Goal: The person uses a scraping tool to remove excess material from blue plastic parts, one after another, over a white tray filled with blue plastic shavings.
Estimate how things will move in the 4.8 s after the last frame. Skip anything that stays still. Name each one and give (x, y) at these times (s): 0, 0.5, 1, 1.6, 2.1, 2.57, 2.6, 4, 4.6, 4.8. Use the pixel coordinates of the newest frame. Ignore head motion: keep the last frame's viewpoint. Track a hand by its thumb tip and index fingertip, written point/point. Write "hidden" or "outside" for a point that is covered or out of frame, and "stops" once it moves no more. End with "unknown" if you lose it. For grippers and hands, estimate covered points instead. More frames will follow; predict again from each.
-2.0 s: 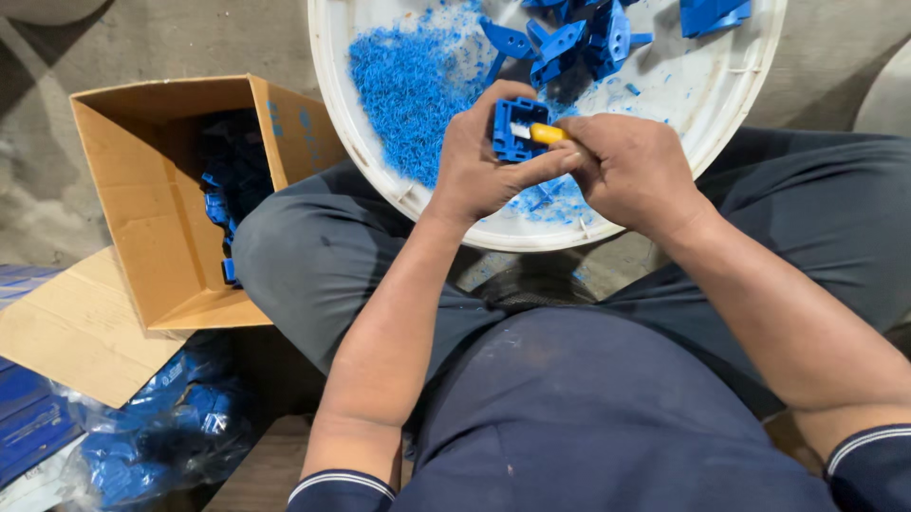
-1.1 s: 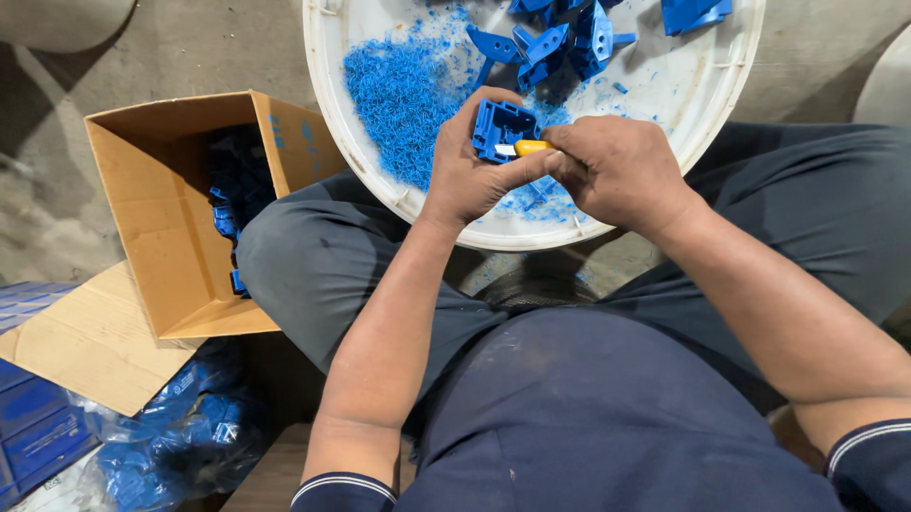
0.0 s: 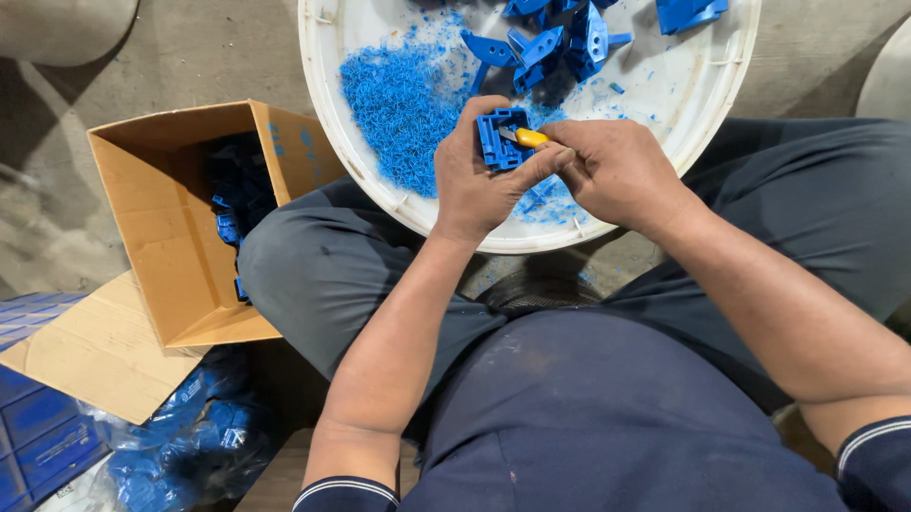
yellow utility knife: (531, 138) (542, 145) (539, 150) (537, 147) (536, 142) (639, 53) (648, 45) (543, 192) stops
blue plastic part: (504, 139) (498, 138) (501, 145) (498, 142) (502, 143) (298, 136) (284, 135) (501, 192) (507, 199) (507, 199)
left hand: (567, 157)/(515, 114) (552, 170)/(511, 110) (554, 180)/(523, 120) (551, 176)/(522, 118) (554, 164)/(519, 119) (305, 107)/(319, 135) (305, 107)/(319, 135) (538, 217)/(511, 165) (535, 221)/(515, 171) (533, 221)/(516, 173)
right hand: (543, 154)/(548, 143) (551, 154)/(552, 145) (546, 158)/(550, 147) (547, 157)/(550, 144) (548, 154)/(547, 141) (629, 47)/(627, 73) (629, 52)/(628, 72) (552, 197)/(546, 179) (550, 202)/(548, 187) (554, 201)/(549, 189)

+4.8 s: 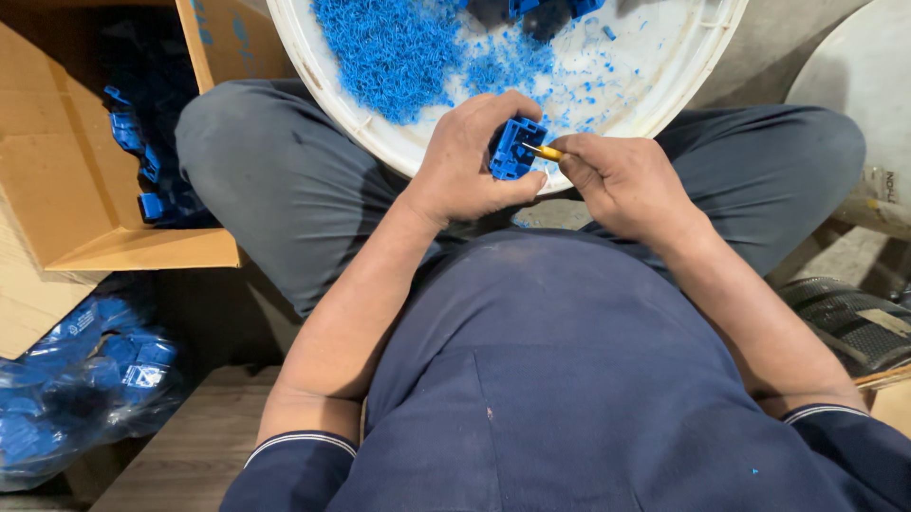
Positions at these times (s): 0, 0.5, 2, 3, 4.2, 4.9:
left hand: (540, 178)/(532, 121) (556, 167)/(523, 115) (577, 173)/(541, 121) (562, 176)/(535, 113) (567, 178)/(532, 119) (547, 187)/(544, 128)
right hand: (561, 159)/(556, 145) (556, 158)/(543, 125) (556, 163)/(557, 164) (567, 171)/(560, 138) (564, 166)/(555, 135) (550, 176)/(548, 159)

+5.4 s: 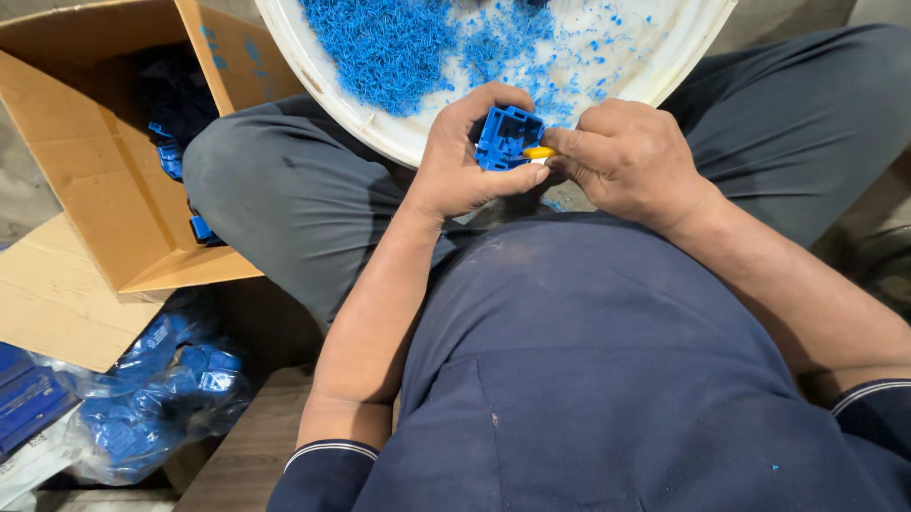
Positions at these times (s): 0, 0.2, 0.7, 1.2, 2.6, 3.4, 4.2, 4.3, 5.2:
yellow utility knife: (538, 152) (544, 148) (544, 145) (578, 99) (560, 81) (555, 87) (552, 115) (564, 97) (565, 116)
blue plastic part: (508, 138) (506, 137) (515, 139) (511, 114) (525, 115) (486, 107) (482, 101) (477, 98) (492, 120)
left hand: (543, 174)/(530, 117) (544, 172)/(528, 111) (554, 178)/(531, 105) (553, 157)/(512, 81) (547, 140)/(516, 107) (494, 121)/(483, 78) (491, 115)/(474, 73) (498, 113)/(474, 73) (504, 99)/(494, 85)
right hand: (551, 167)/(549, 139) (552, 159)/(554, 132) (552, 157)/(555, 131) (582, 115)/(571, 101) (548, 107)/(544, 109) (559, 94)/(559, 82) (552, 122)/(548, 104) (563, 107)/(554, 87) (521, 135)/(573, 120)

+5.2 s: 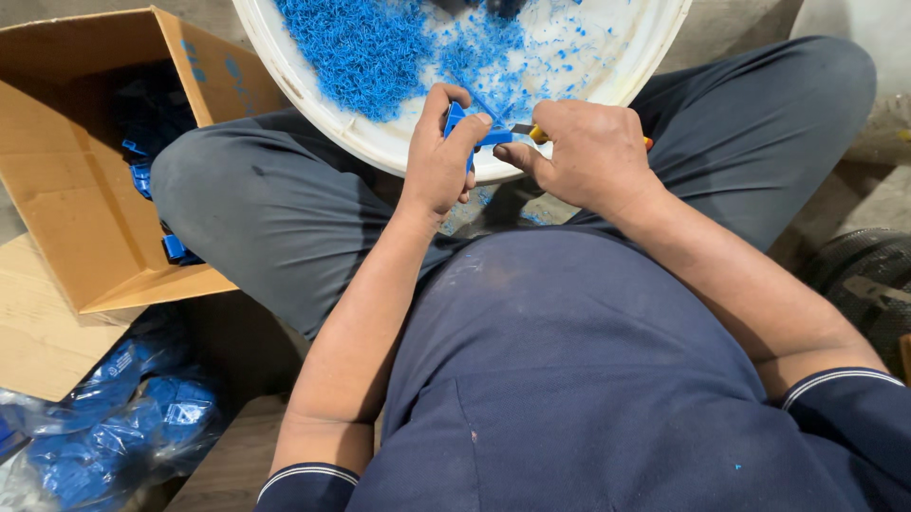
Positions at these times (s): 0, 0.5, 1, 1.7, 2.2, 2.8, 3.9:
blue plastic part: (470, 137) (471, 131) (472, 132) (485, 135) (461, 142) (473, 150) (460, 158)
left hand: (481, 117)/(472, 103) (485, 117)/(472, 109) (487, 119)/(473, 112) (500, 144)/(478, 105) (447, 110)/(468, 97) (463, 111)/(494, 103) (432, 82)/(447, 75)
right hand: (498, 152)/(547, 137) (499, 152)/(548, 140) (497, 156)/(545, 146) (522, 149)/(524, 137) (508, 155)/(532, 129) (486, 155)/(534, 145) (496, 146)/(490, 136)

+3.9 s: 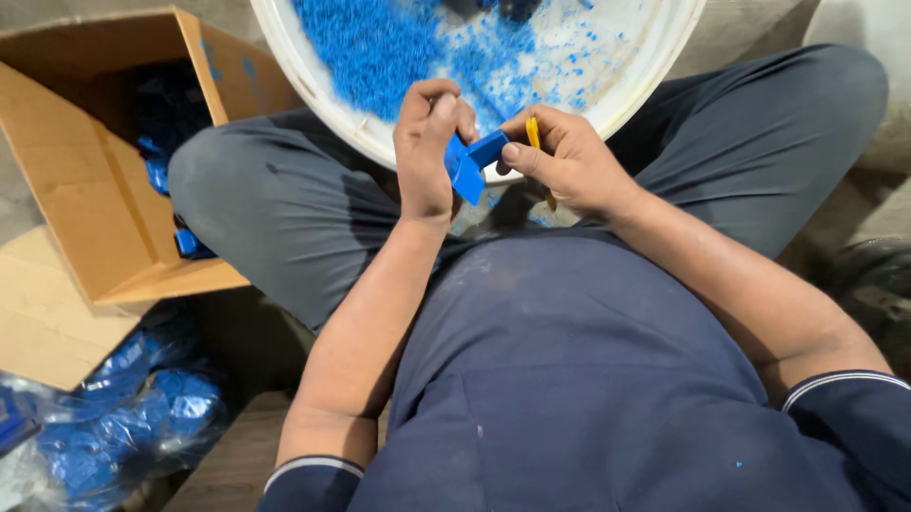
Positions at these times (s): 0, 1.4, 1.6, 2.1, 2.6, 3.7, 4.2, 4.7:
yellow utility knife: (534, 137) (571, 114) (551, 107) (473, 153) (477, 156) (538, 165) (526, 170) (512, 178)
blue plastic part: (471, 162) (61, 248) hidden hidden hidden hidden hidden hidden
open cardboard box: (131, 156) (131, 156) (107, 159) (65, 108) (67, 139) (111, 145) stops
left hand: (445, 90)/(459, 82) outside (57, 218)/(80, 200) (86, 193)/(116, 151) (132, 217)/(108, 197) (421, 179)/(354, 138) (416, 166)/(358, 124) (399, 174)/(340, 133)
right hand: (506, 150)/(500, 141) (554, 133)/(554, 109) (547, 128)/(542, 83) (489, 167)/(455, 143) (492, 172)/(462, 142) (533, 184)/(524, 158) (524, 187)/(515, 161) (515, 195)/(502, 173)

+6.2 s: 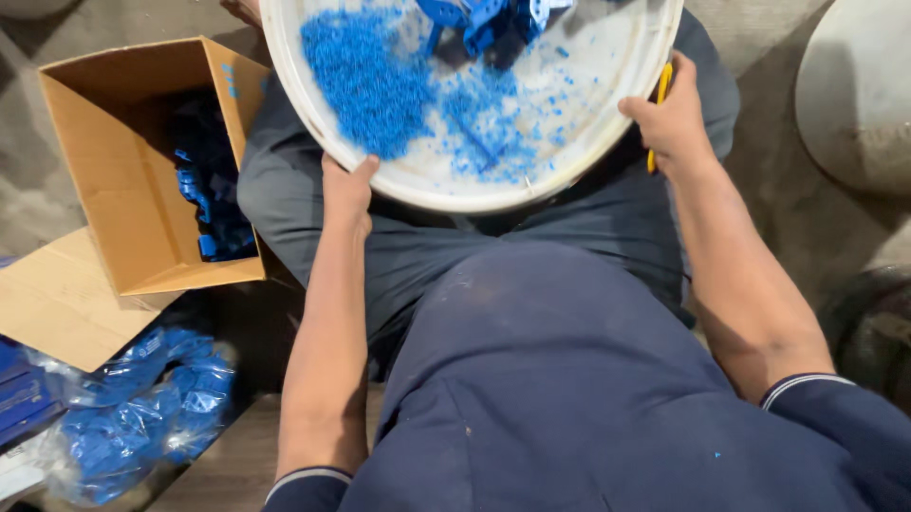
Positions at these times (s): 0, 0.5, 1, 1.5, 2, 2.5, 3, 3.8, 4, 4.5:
yellow utility knife: (663, 88) (683, 123) (679, 5) (534, 125) (499, 101) (503, 107) (497, 110) (484, 109) (480, 109) (483, 117)
blue plastic part: outside outside outside (439, 71) (421, 87) (424, 81) (391, 71) (396, 98) (408, 104) (419, 111)
left hand: (379, 156)/(347, 133) (386, 192)/(355, 160) (479, 166)/(470, 142) (461, 114)/(483, 100) (492, 155)/(465, 103) (464, 134)/(469, 104) (451, 109)/(451, 80) (434, 65)/(441, 59) (447, 78)/(446, 62) (455, 92)/(456, 77)
right hand: (625, 104)/(664, 52) (652, 123)/(691, 87) (645, 19)/outside (515, 139)/(518, 117) (505, 110)/(493, 94) (480, 124)/(487, 108) (477, 116)/(486, 112) (459, 137)/(458, 98) (444, 178)/(468, 107) (449, 180)/(479, 123)

